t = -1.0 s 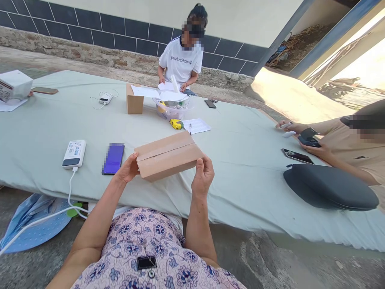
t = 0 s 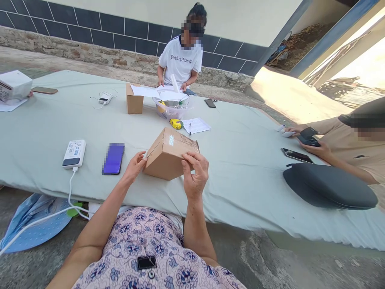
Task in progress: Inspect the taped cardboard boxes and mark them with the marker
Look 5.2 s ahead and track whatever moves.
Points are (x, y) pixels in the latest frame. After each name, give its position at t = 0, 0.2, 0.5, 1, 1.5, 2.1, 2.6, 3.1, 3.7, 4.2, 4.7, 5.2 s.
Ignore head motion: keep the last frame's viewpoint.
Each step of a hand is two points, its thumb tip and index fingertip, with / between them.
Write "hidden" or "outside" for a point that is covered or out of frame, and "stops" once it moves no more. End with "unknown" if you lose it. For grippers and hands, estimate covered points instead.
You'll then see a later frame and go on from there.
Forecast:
taped brown cardboard box: (170, 154) (167, 154) (166, 154) (167, 158) (161, 171) (165, 173) (163, 166) (160, 162) stops
black marker: (182, 165) (182, 165) (182, 165) (182, 165) (182, 165) (182, 165) hidden hidden hidden (183, 157) (191, 152) (184, 170)
left hand: (149, 158)/(146, 152) (145, 153)/(141, 143) (159, 160)/(156, 149) (156, 168)/(156, 158) (148, 159)/(146, 146) (153, 162)/(152, 150) (151, 160)/(150, 148) (148, 155)/(146, 144) stops
right hand: (184, 160)/(181, 155) (176, 159)/(173, 155) (170, 162)/(167, 156) (193, 161)/(194, 150) (186, 160)/(182, 151) (185, 158)/(181, 160) (180, 155)/(178, 153) (174, 157)/(175, 149) (185, 153)/(179, 144) (178, 163)/(177, 161) (185, 156)/(189, 149) (183, 173)/(181, 167)

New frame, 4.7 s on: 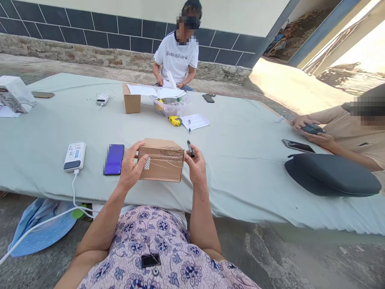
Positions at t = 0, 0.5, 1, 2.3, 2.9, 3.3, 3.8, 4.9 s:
taped brown cardboard box: (160, 160) (161, 161) (162, 160) (163, 138) stops
black marker: (191, 149) (186, 167) (213, 169) (185, 155) stops
smartphone with purple screen: (114, 159) (114, 159) (114, 159) (114, 159) (117, 158) (123, 162) (123, 159) (163, 162)
left hand: (146, 155)/(144, 143) (146, 155)/(144, 143) (147, 156)/(145, 143) (134, 150)/(132, 141) (112, 153)/(109, 149) (116, 157)/(114, 150) (116, 157)/(115, 152) (151, 159)/(149, 152)
right hand: (185, 153)/(189, 147) (184, 170)/(182, 164) (213, 165)/(208, 165) (180, 162)/(181, 158) (182, 160)/(184, 155) (185, 158)/(187, 153) (193, 158)/(193, 153) (163, 186)/(161, 169)

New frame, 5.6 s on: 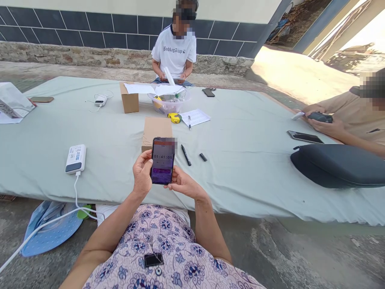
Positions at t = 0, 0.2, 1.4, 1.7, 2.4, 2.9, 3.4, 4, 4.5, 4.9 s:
taped brown cardboard box: (157, 134) (157, 134) (157, 134) (157, 134) (161, 146) (160, 157) (160, 152) (159, 152) (154, 153) (156, 153)
smartphone with purple screen: (163, 161) (163, 161) (109, 161) stops
left hand: (152, 159)/(152, 152) (153, 160)/(152, 152) (104, 157)/(102, 153) (134, 153)/(127, 141) (150, 158)/(142, 141) (155, 158)/(143, 143) (160, 154)/(146, 140) (148, 153)/(143, 139) (140, 149)/(137, 136) (139, 144)/(142, 133)
right hand: (166, 187)/(162, 171) (166, 186)/(162, 169) (174, 158)/(177, 150) (169, 162)/(172, 150) (180, 159)/(187, 148) (179, 160)/(184, 149) (165, 153)/(184, 146) (181, 155)/(181, 148) (174, 159)/(174, 152) (167, 161)/(182, 137)

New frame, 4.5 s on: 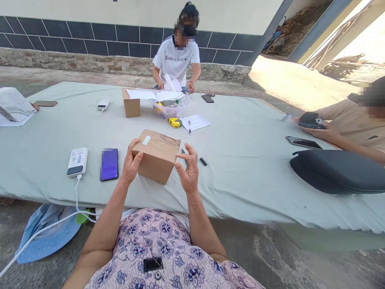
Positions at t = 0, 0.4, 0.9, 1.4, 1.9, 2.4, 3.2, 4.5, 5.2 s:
left hand: (142, 152)/(139, 140) (141, 147)/(144, 136) (141, 140)/(148, 132) (140, 137)/(148, 131) (137, 144)/(140, 134) (137, 149)/(136, 139) (132, 151)/(129, 143) (123, 153)/(122, 149) (126, 149)/(131, 147)
right hand: (175, 162)/(176, 156) (168, 165)/(183, 141) (176, 157)/(176, 150) (174, 159)/(171, 153) (177, 160)/(185, 147) (173, 161)/(182, 143) (170, 158)/(175, 146) (183, 155)/(179, 149) (184, 153)/(182, 146)

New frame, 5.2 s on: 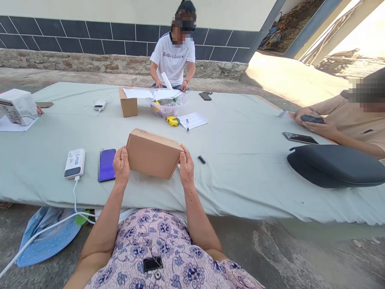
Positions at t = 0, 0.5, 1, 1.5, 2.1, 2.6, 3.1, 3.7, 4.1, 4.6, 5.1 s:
left hand: (124, 149)/(128, 147) (127, 149)/(132, 153) (127, 148)/(132, 152) (129, 150)/(131, 150) (157, 163)/(143, 149) (155, 161)/(141, 148) (141, 156)/(138, 147) (149, 158)/(141, 150) (156, 162)/(141, 149) (161, 169)/(152, 153) (165, 172)/(157, 157)
right hand: (182, 152)/(180, 145) (178, 155)/(177, 146) (175, 161)/(176, 151) (172, 166)/(176, 150) (163, 162)/(180, 149) (169, 160)/(183, 149) (177, 159)/(176, 153) (172, 162)/(176, 154) (168, 166)/(173, 154) (167, 166)/(173, 154) (170, 160)/(179, 145)

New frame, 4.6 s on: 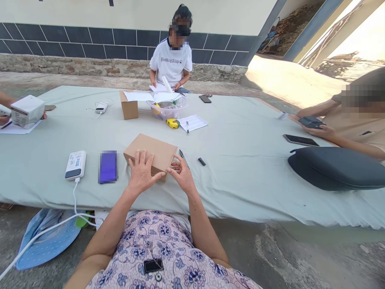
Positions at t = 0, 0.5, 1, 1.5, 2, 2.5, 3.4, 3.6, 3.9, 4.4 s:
taped brown cardboard box: (151, 157) (153, 156) (163, 162) (160, 163) (155, 160) (153, 160) (154, 147) (154, 148) (154, 148) (157, 150)
left hand: (161, 171)/(152, 155) (165, 174)/(157, 159) (157, 171)/(159, 159) (146, 158)/(153, 156) (134, 154)/(142, 152) (128, 152)/(137, 150) (145, 158)/(140, 147) (151, 162)/(141, 147) (156, 165)/(144, 149) (154, 164)/(141, 147)
right hand: (167, 168)/(173, 156) (170, 162)/(179, 147) (190, 156)/(184, 158) (184, 154)/(180, 156) (179, 160)/(174, 159) (175, 162)/(171, 157) (164, 165)/(181, 145) (156, 168)/(176, 146) (161, 165)/(178, 148) (171, 166)/(173, 155)

